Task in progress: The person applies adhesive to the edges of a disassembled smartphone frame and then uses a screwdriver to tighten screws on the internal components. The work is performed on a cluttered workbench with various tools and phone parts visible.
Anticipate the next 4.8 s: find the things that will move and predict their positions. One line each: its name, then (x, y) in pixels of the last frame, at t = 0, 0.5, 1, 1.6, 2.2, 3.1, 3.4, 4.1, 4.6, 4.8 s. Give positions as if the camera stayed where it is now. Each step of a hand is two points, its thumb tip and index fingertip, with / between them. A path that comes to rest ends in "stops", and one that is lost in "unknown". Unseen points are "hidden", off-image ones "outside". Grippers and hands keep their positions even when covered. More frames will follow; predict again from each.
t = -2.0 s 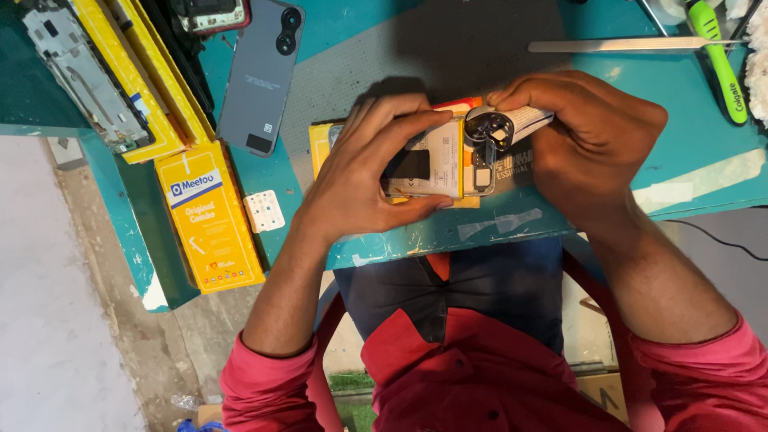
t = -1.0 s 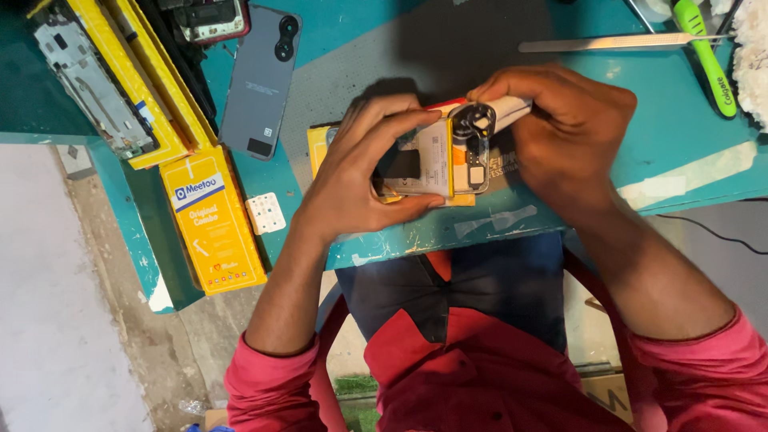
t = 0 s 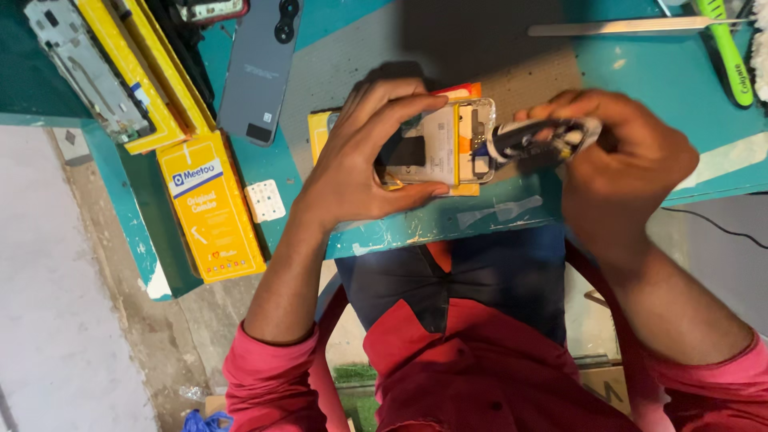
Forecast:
blue and black adhesive tube: (540, 137) (507, 172) (504, 176) (496, 178) (501, 173) (568, 106) (642, 44) (538, 42) (525, 29) (525, 29)
left hand: (444, 196)/(439, 100) (446, 196)/(441, 102) (446, 195)/(441, 101) (443, 198)/(439, 104) (444, 200)/(433, 108) (447, 197)/(444, 105) (451, 193)/(452, 107) (453, 191)/(454, 121) stops
right hand: (555, 108)/(554, 111) (523, 148)/(511, 147) (508, 153)/(512, 154) (517, 149)/(499, 154) (527, 142)/(505, 147) (583, 93)/(589, 94) (639, 54)/(674, 11) (574, 30)/(578, 14) (499, 147)/(495, 124) (472, 206)/(474, 148)

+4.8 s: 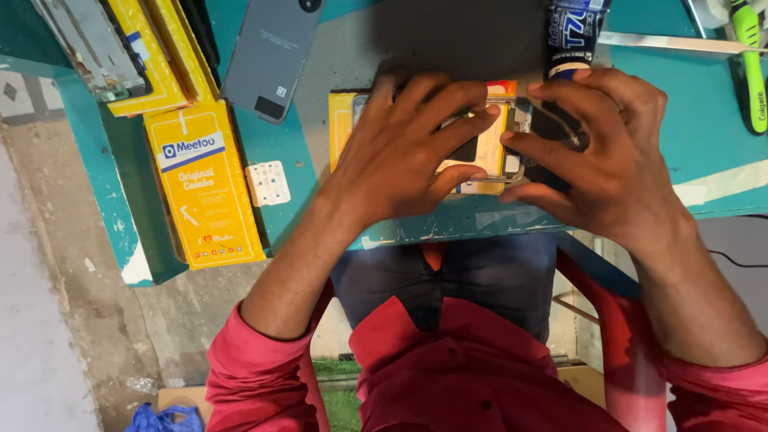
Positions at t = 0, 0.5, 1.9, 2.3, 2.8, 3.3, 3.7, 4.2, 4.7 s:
blue and black adhesive tube: (575, 34) (575, 34) (578, 81) outside outside outside (757, 86) (762, 91) (767, 92)
small blue tube cap: hidden hidden outside outside outside (625, 83) (610, 96) stops
pale cleaning cloth: hidden hidden hidden (674, 11) (744, 52) stops
left hand: (476, 180)/(489, 114) (473, 178)/(488, 110) outside outside outside (642, 111)/(661, 68) (630, 120)/(648, 85) (634, 120)/(651, 89) (639, 120)/(657, 89)
right hand: (499, 204)/(510, 145) (486, 201)/(501, 145) (585, 75)/(615, 26) outside outside outside (767, 95)/outside outside outside

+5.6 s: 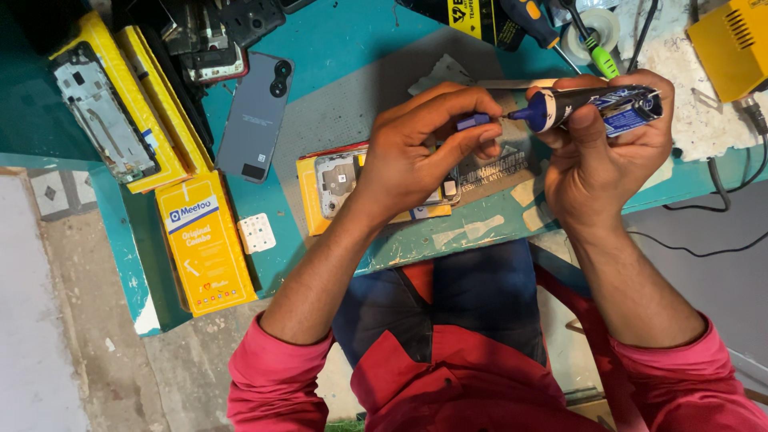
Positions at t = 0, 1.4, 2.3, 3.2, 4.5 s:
blue and black adhesive tube: (593, 107) (587, 110) (571, 138) (577, 142) (558, 154)
small blue tube cap: (473, 121) (467, 127) (452, 142) (469, 156) (480, 229)
left hand: (494, 135)/(498, 113) (490, 136)/(494, 120) (476, 151)/(481, 152) (465, 167)/(480, 137) (519, 235)/(502, 213)
right hand: (588, 112)/(611, 95) (585, 114)/(609, 93) (563, 138)/(604, 123) (573, 142)/(603, 124) (575, 149)/(566, 133)

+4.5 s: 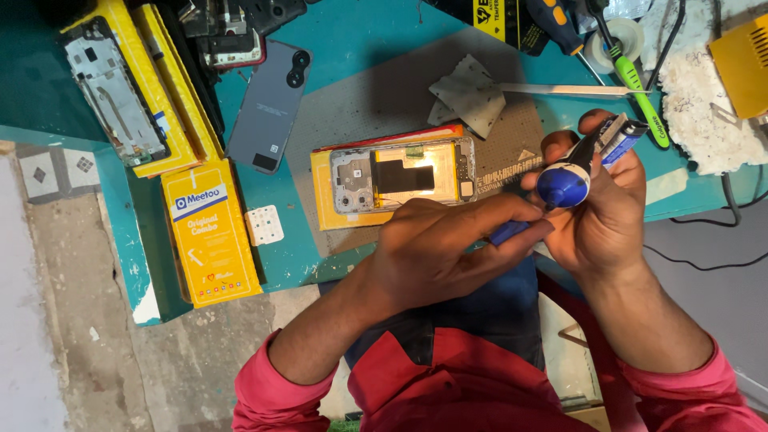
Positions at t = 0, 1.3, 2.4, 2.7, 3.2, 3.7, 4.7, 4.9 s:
blue and black adhesive tube: (584, 162) (567, 155) (469, 66) (441, 62) (421, 60) (407, 58) hidden hidden
small blue tube cap: (508, 232) (488, 167) hidden hidden hidden (391, 66) hidden hidden
disassembled smartphone: (402, 174) (402, 174) (402, 174) (402, 174) (402, 174) (384, 181) (367, 180) (371, 180)
left hand: (543, 240)/(530, 217) (483, 188)/(489, 157) (416, 118)/(410, 80) (393, 126)/(391, 86) (370, 220)/(318, 129) (371, 234)/(313, 146) (375, 224)/(329, 150) (374, 222)/(328, 150)
right hand: (597, 159)/(587, 142) (558, 156)/(578, 144) (471, 59)/(481, 59) (444, 55)/(451, 52) unknown

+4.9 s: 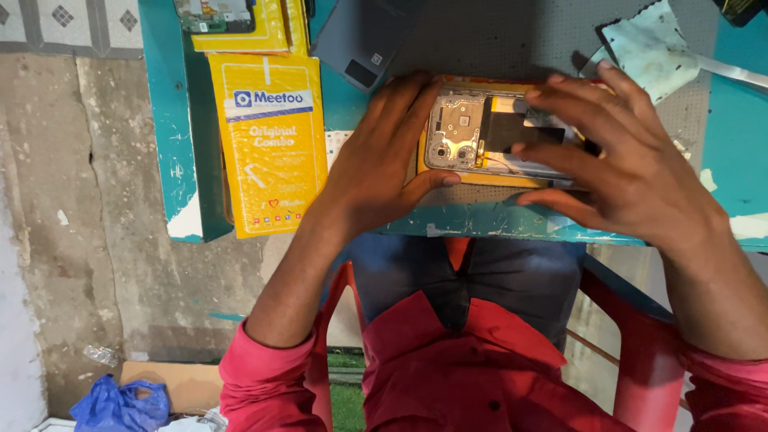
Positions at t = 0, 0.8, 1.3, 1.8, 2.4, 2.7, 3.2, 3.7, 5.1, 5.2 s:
disassembled smartphone: (512, 136) (512, 132) (507, 130) (511, 132) (502, 134) (501, 136) (501, 134) (500, 136) stops
right hand: (526, 209)/(523, 151) (520, 174)/(530, 162) (532, 186)/(541, 132) (524, 191)/(533, 162) (524, 163)/(530, 154) (520, 174)/(530, 158) (522, 168)/(529, 148) (524, 167)/(525, 141) (495, 172)/(517, 106) (496, 174)/(515, 105)

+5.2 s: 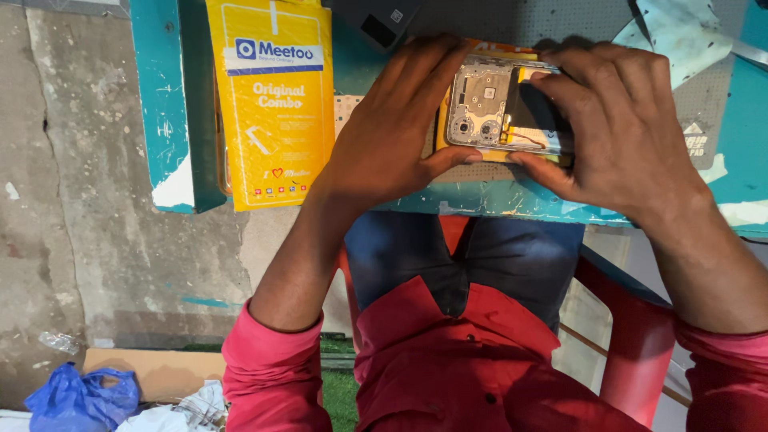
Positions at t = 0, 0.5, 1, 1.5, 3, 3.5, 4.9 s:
disassembled smartphone: (533, 107) (701, 62) (688, 93) (659, 88) (546, 109) (542, 111) (549, 105)
right hand: (513, 152)/(543, 77) (754, 127)/(689, 25) outside/(637, 88) outside/(612, 66) (563, 180)/(596, 120) (574, 177)/(592, 130) (554, 168)/(553, 139)

